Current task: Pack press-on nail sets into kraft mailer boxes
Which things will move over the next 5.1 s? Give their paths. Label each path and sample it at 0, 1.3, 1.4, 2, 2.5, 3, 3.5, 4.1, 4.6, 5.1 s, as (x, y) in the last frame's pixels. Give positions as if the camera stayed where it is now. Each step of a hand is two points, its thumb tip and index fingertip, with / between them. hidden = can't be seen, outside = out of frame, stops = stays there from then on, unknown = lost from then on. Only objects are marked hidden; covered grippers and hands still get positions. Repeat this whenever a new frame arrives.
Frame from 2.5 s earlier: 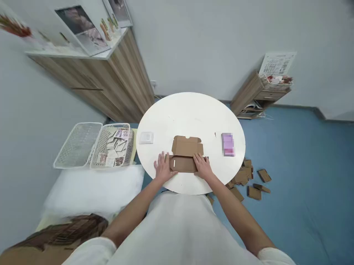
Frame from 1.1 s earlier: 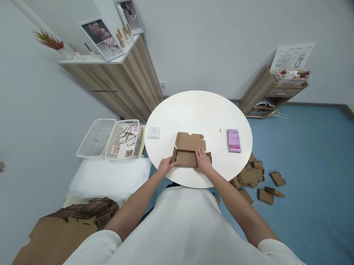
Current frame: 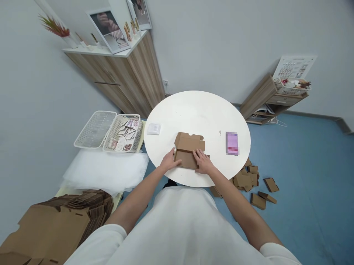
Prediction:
kraft mailer box: (189, 152) (187, 152) (187, 152) (189, 151) (189, 150) (198, 145) (204, 144) stops
white wrapped packet: (154, 129) (154, 129) (154, 129) (154, 129) (154, 129) (154, 129) (154, 129) (154, 129) (156, 130) (177, 138)
left hand: (180, 161)/(176, 150) (179, 171)/(178, 150) (179, 172)/(178, 150) (179, 169)/(180, 147) (175, 153)/(175, 151) (187, 150)/(189, 151) (191, 152)/(189, 150) (153, 135)/(148, 133) (152, 134)/(152, 130) (174, 143)/(174, 137)
right hand: (196, 172)/(193, 151) (198, 162)/(199, 161) (198, 163)/(199, 163) (198, 163)/(199, 162) (199, 157)/(200, 157) (209, 153)/(206, 150) (217, 154)/(217, 151) (171, 140)/(172, 137) (159, 133)/(162, 130) (183, 142)/(185, 140)

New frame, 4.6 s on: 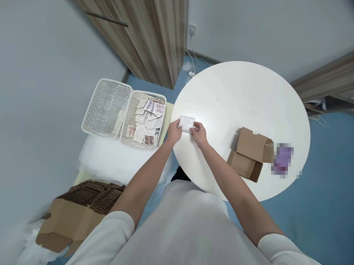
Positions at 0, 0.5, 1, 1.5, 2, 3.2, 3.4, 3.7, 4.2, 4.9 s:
kraft mailer box: (250, 155) (250, 155) (250, 155) (251, 155) (253, 151) (241, 168) (239, 169) (244, 170) stops
white wrapped packet: (187, 124) (223, 150) (253, 169) (261, 173) (261, 173) hidden hidden hidden hidden hidden
left hand: (181, 127)/(180, 120) (214, 152)/(213, 142) (239, 173)/(240, 160) (246, 160)/(241, 149) (245, 140)/(243, 142) (236, 184)/(233, 170) (232, 181)/(227, 164) (238, 186)/(235, 166) (235, 165)/(232, 156) (241, 166)/(235, 160)
right hand: (191, 129)/(193, 123) (227, 154)/(229, 149) (249, 172)/(247, 165) (267, 166)/(268, 158) (288, 153)/(268, 149) (250, 186)/(248, 176) (257, 187)/(255, 175) (264, 188)/(259, 173) (274, 172)/(275, 181) (271, 172)/(263, 173)

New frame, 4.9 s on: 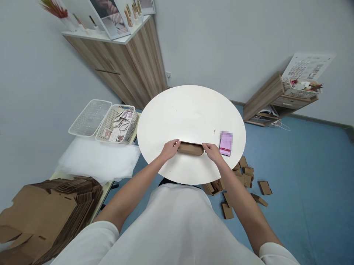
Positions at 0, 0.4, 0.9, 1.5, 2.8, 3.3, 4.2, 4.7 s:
kraft mailer box: (191, 149) (190, 150) (187, 158) (188, 160) hidden hidden hidden hidden
left hand: (180, 142)/(181, 142) (179, 149)/(178, 143) (175, 163)/(175, 154) (178, 162)/(178, 154) (186, 154)/(180, 143) (119, 162)/(118, 155) (116, 141)/(120, 135) (118, 140)/(120, 135)
right hand: (203, 145)/(201, 149) (202, 153)/(203, 148) (196, 169)/(200, 162) (196, 168)/(200, 163) (206, 152)/(206, 144) (135, 148)/(134, 145) (125, 140)/(123, 139) (124, 136)/(122, 137)

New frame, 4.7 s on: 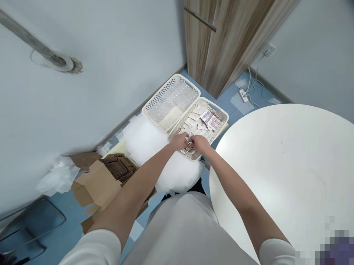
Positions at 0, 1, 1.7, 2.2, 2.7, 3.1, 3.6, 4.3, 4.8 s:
card of brown press-on nails: (190, 146) (247, 220) (278, 233) (250, 211) (233, 190) (233, 188) (231, 173) (231, 162) (230, 161)
left hand: (187, 145)/(189, 138) (237, 222)/(235, 209) (267, 236)/(262, 220) (248, 208)/(244, 202) unknown
right hand: (194, 144)/(191, 143) (264, 233)/(261, 219) (295, 243)/(286, 233) (254, 222)/(261, 206) (231, 198)/(241, 187) (228, 197)/(237, 188) (223, 186)/(229, 176) (219, 176)/(231, 165) (222, 182)/(233, 170)

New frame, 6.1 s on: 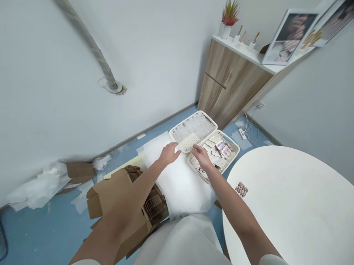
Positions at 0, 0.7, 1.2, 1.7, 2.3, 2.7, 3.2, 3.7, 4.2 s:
clear hinged plastic case: hidden (186, 133) (189, 139) (210, 184) outside outside outside outside outside
left hand: (180, 150)/(179, 144) (181, 136)/(183, 128) (182, 138)/(185, 132) (207, 179)/(207, 169) outside/(270, 254) outside outside outside outside
right hand: (193, 151)/(193, 144) (186, 142)/(189, 135) (190, 144)/(194, 138) (215, 193)/(218, 182) outside outside outside outside outside

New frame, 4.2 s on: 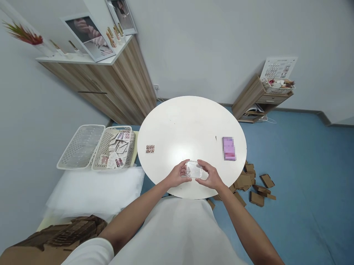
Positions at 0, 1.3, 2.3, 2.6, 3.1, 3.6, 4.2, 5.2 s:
card of brown press-on nails: (150, 149) (150, 149) (150, 149) (150, 149) (150, 149) (150, 149) (152, 151) (178, 161)
clear hinged plastic case: (194, 169) (194, 162) (192, 163) (193, 162) stops
left hand: (192, 181)/(191, 161) (188, 171)/(187, 163) (188, 174)/(185, 166) (188, 175)/(188, 166) (187, 176)/(186, 167) (149, 163)/(149, 155) (149, 155)/(149, 146) (174, 167)/(176, 155)
right hand: (198, 181)/(198, 162) (199, 153)/(196, 157) (197, 175)/(199, 167) (198, 176)/(197, 168) (198, 175)/(200, 166) (169, 166)/(170, 157) (156, 156)/(157, 146) (182, 168)/(184, 156)

